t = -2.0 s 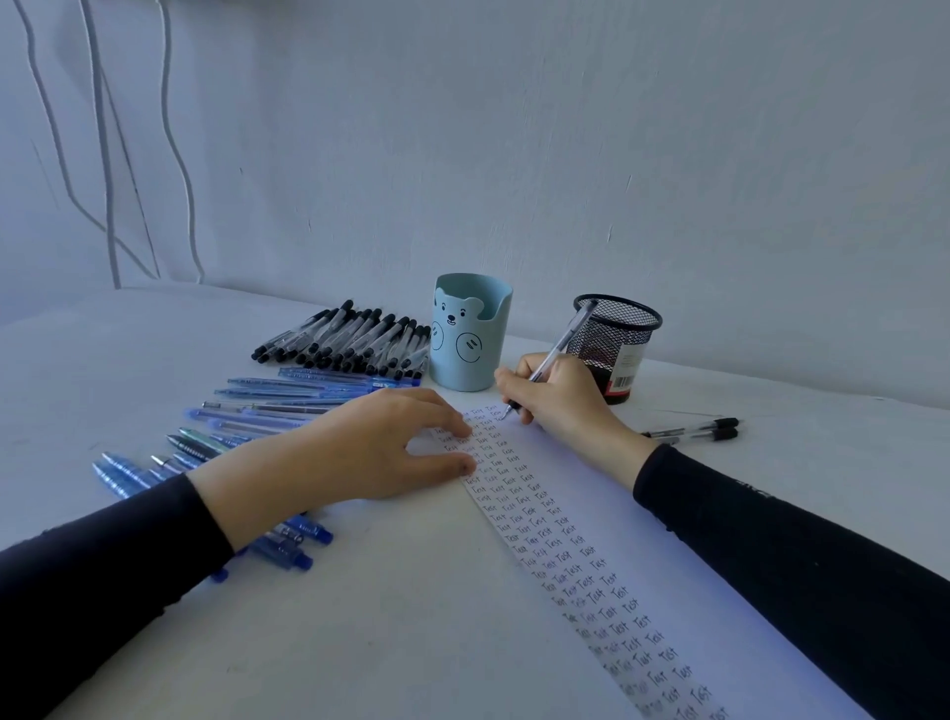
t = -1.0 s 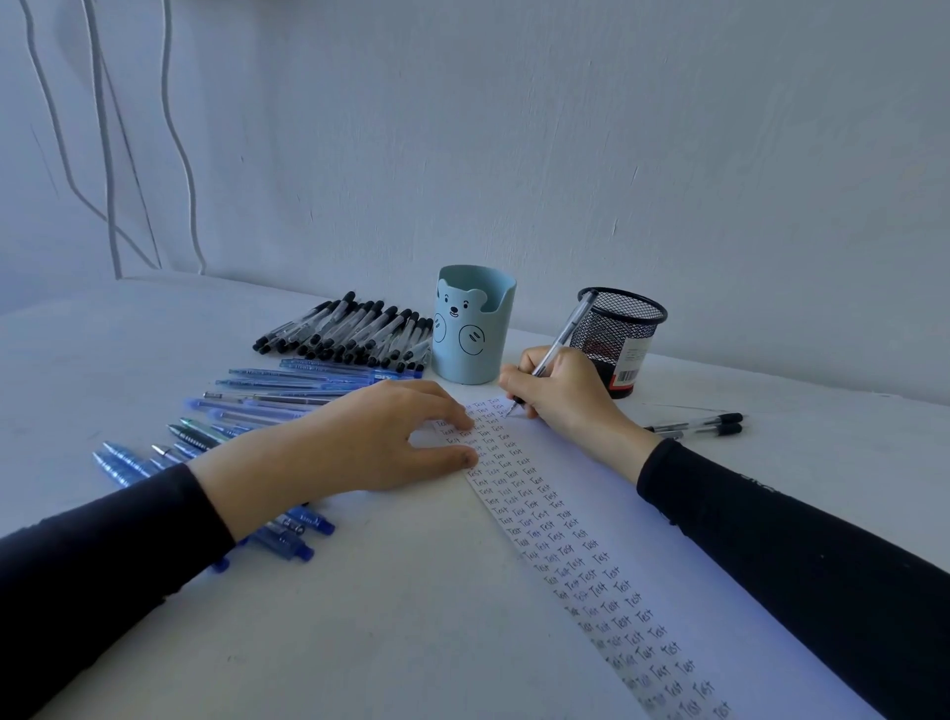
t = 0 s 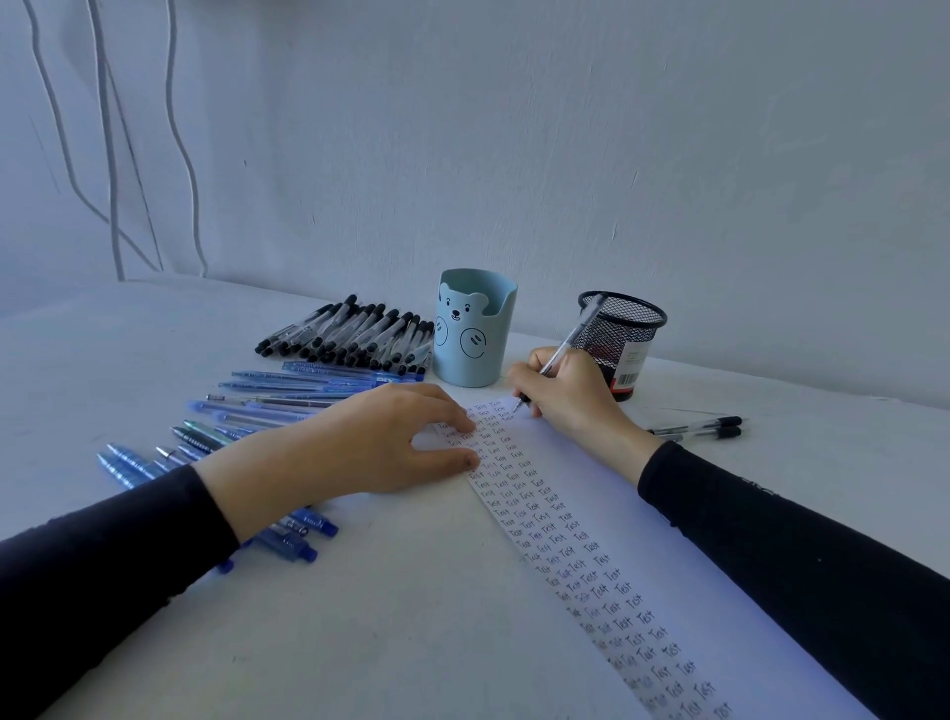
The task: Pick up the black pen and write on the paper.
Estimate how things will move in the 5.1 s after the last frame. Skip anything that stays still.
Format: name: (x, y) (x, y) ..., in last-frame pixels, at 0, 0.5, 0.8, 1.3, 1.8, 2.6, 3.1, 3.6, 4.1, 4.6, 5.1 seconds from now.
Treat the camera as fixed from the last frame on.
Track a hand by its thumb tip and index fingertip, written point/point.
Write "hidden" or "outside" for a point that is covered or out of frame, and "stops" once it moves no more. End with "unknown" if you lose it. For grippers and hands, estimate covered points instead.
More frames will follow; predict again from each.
black pen with clear barrel: (560, 353) (550, 361) (566, 451) (610, 463) (482, 203) (404, 346) hidden hidden hidden hidden hidden
black pen with clear barrel: (695, 435) (695, 435) (695, 435) (675, 439) (670, 440) (624, 374) (593, 330) (560, 362) stops
left hand: (479, 457)/(481, 425) (487, 472)/(476, 419) (484, 471)/(475, 418) (562, 465)/(552, 433) (442, 259)/(437, 253) (413, 326)/(400, 348) (481, 460)/(480, 414) stops
right hand: (513, 368)/(529, 396) (538, 359)/(525, 365) (556, 458)/(538, 442) (681, 446)/(666, 438) (671, 451)/(667, 442) (646, 308)/(631, 343) (571, 301)/(520, 328) (495, 381)/(525, 411) (497, 375)/(522, 405) (502, 379)/(526, 407) (507, 379)/(532, 406)

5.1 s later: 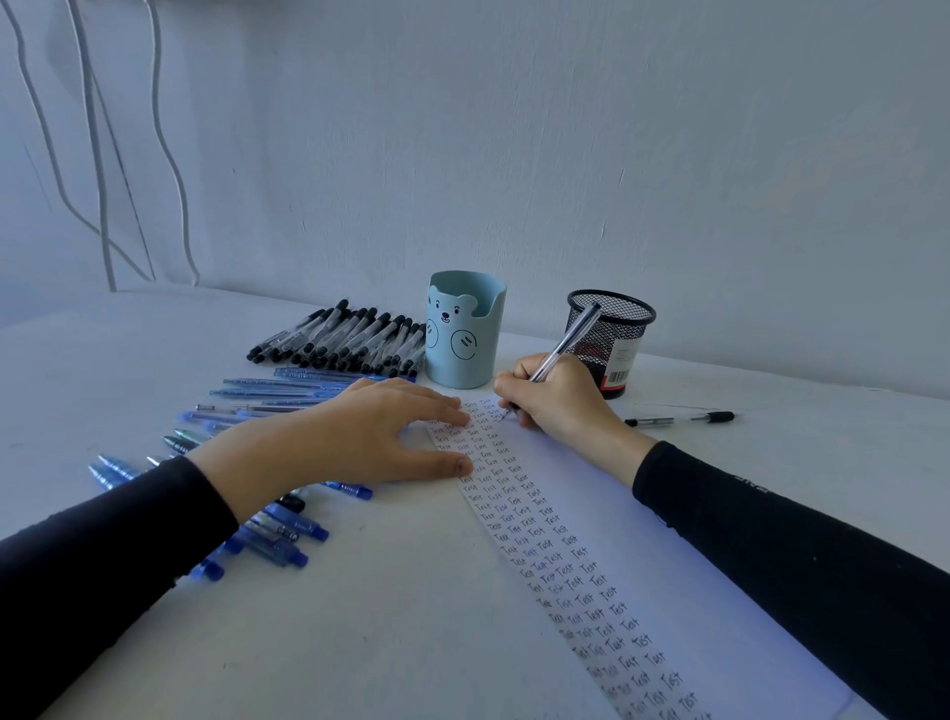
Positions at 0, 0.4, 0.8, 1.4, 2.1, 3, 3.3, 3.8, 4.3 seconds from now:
black pen with clear barrel: (554, 359) (553, 359) (555, 360) (535, 391) (553, 449) (557, 350) (341, 245) (300, 324) hidden
black pen with clear barrel: (680, 420) (680, 420) (680, 420) (680, 420) (680, 420) (659, 399) (586, 418) (571, 437) (638, 378)
left hand: (472, 461)/(474, 419) (473, 462)/(473, 418) (472, 462)/(474, 419) (473, 462)/(474, 419) (475, 467)/(476, 419) (485, 378)/(496, 359) (320, 277)/(324, 275) (290, 317)/(288, 343) (279, 315)/(269, 341)
right hand: (497, 379)/(522, 406) (500, 381)/(524, 406) (503, 375)/(523, 404) (533, 385)/(508, 369) (537, 448)/(529, 438) (638, 399)/(632, 393) (555, 421)/(569, 417) (529, 477)/(528, 418) (600, 350)/(553, 366)

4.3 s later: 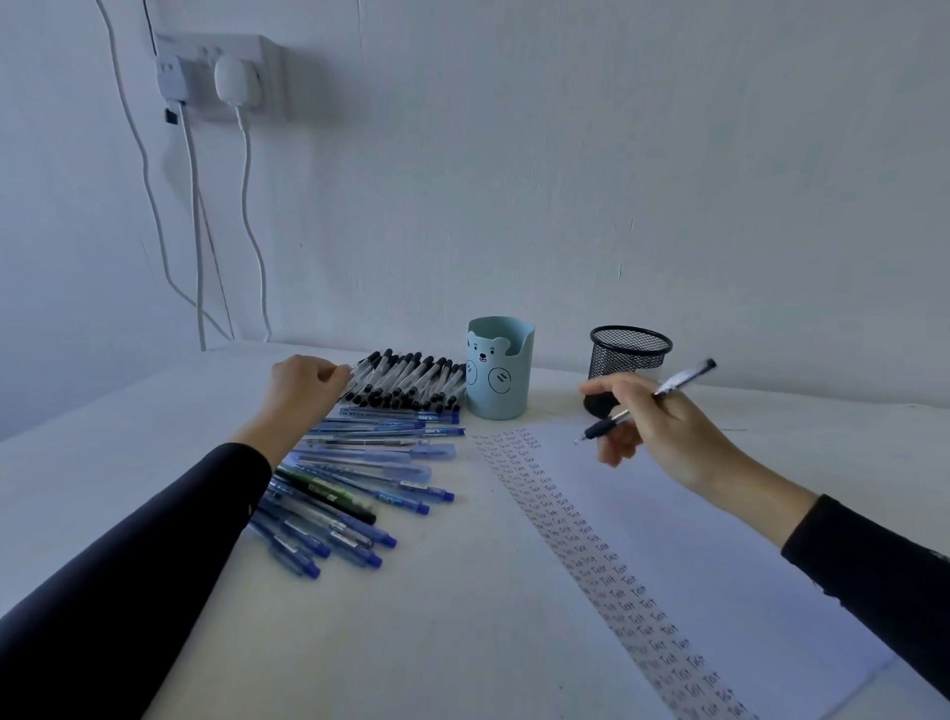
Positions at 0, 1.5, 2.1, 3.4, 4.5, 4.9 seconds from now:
black pen with clear barrel: (647, 399) (575, 389) (579, 387) (568, 417) (478, 281) (360, 369)
left hand: (342, 363)/(335, 385) (526, 479)/(529, 449) (526, 480)/(529, 450) (503, 458)/(505, 442) (440, 327)/(439, 313) (355, 371)/(349, 391)
right hand: (618, 379)/(579, 394) (528, 419)/(550, 437) (533, 419)/(555, 437) (570, 422)/(550, 395) (645, 403)/(626, 416) (606, 446)/(600, 457)

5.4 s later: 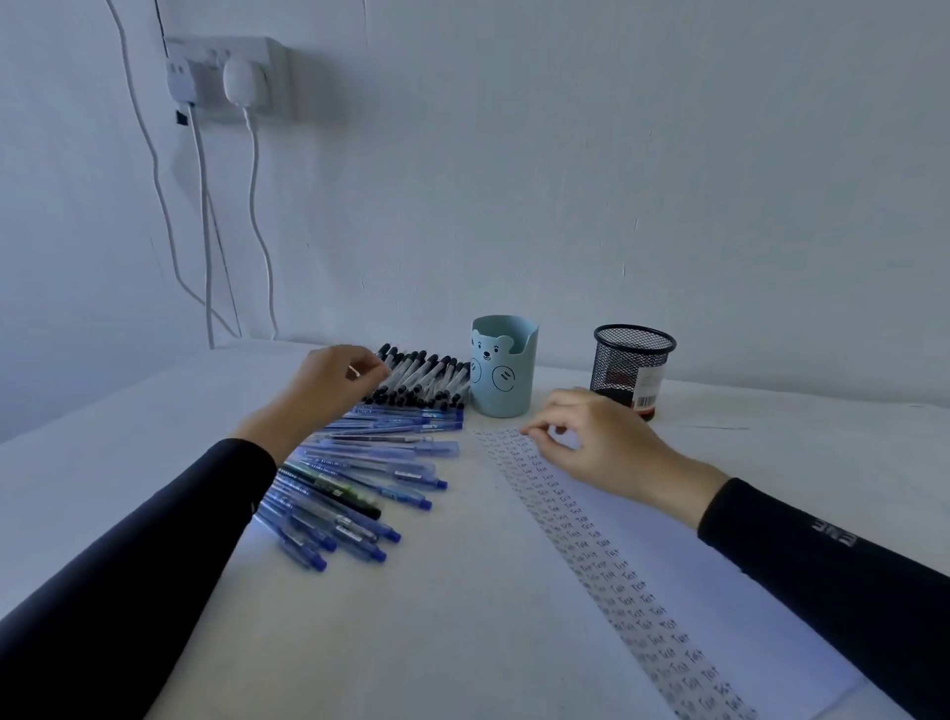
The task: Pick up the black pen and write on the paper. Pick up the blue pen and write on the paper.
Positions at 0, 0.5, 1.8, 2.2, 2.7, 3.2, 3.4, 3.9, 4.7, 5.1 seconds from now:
blue retractable pen: (404, 411) (404, 411) (534, 457) (532, 448) (646, 374) (615, 390) (598, 385) (585, 392) stops
left hand: (386, 369)/(382, 377) (398, 399)/(411, 397) (529, 447)/(531, 441) (473, 402)/(476, 392) (532, 491)/(530, 448) stops
right hand: (534, 432)/(521, 432) (514, 426)/(505, 431) (576, 386)/(565, 400) (585, 447)/(584, 440) (648, 296)/(606, 338) (606, 342)/(553, 390) (577, 340)/(545, 408) (539, 411)/(562, 436) stops

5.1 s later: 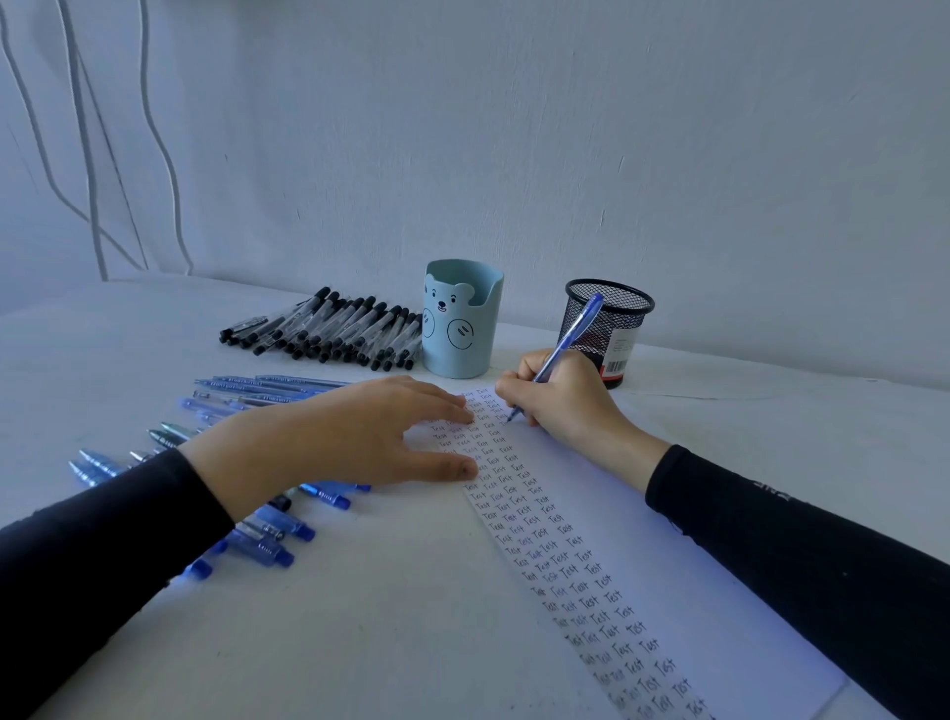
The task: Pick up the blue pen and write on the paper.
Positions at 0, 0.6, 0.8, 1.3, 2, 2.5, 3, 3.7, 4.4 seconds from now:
blue retractable pen: (558, 356) (560, 355) (575, 341) (616, 314) (697, 361) (683, 392) (675, 388) stops
blue retractable pen: hidden hidden hidden (324, 385) (324, 385) (324, 385) (324, 385) (469, 427) (612, 348)
left hand: (479, 470)/(487, 413) (480, 472)/(488, 414) (477, 472)/(484, 413) (475, 475)/(483, 415) (478, 475)/(486, 415) (476, 474)/(487, 414) (363, 373)/(361, 374) (476, 397)/(479, 386) (466, 429)/(468, 401)
right hand: (501, 379)/(526, 407) (504, 382)/(530, 403) (520, 334)/(530, 396) (596, 283)/(569, 276) (689, 368)/(704, 364) (672, 379)/(701, 394) (585, 393)/(604, 400) (553, 386)/(544, 390) (608, 284)/(575, 291)

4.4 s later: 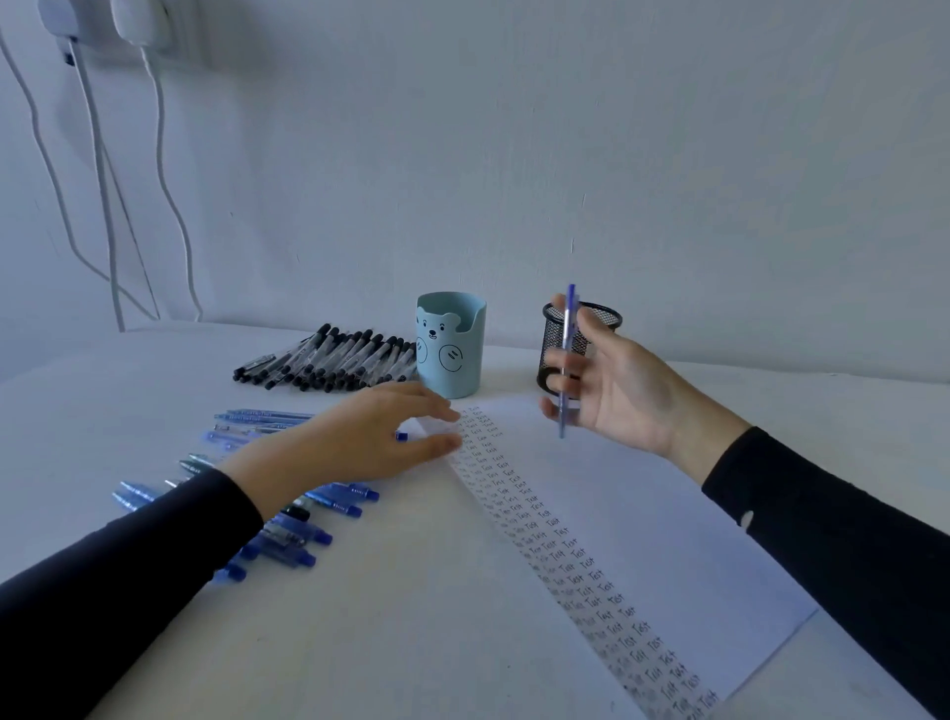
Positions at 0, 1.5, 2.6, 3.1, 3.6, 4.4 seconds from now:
blue retractable pen: (567, 359) (540, 379) (544, 377) (545, 378) (584, 334) (658, 324)
left hand: (460, 440)/(461, 417) (466, 467)/(476, 422) stops
right hand: (574, 306)/(546, 314) (493, 399)/(515, 418) (496, 401)/(518, 419) (499, 399)/(525, 416) (525, 328)/(547, 377) (648, 332)/(651, 330)

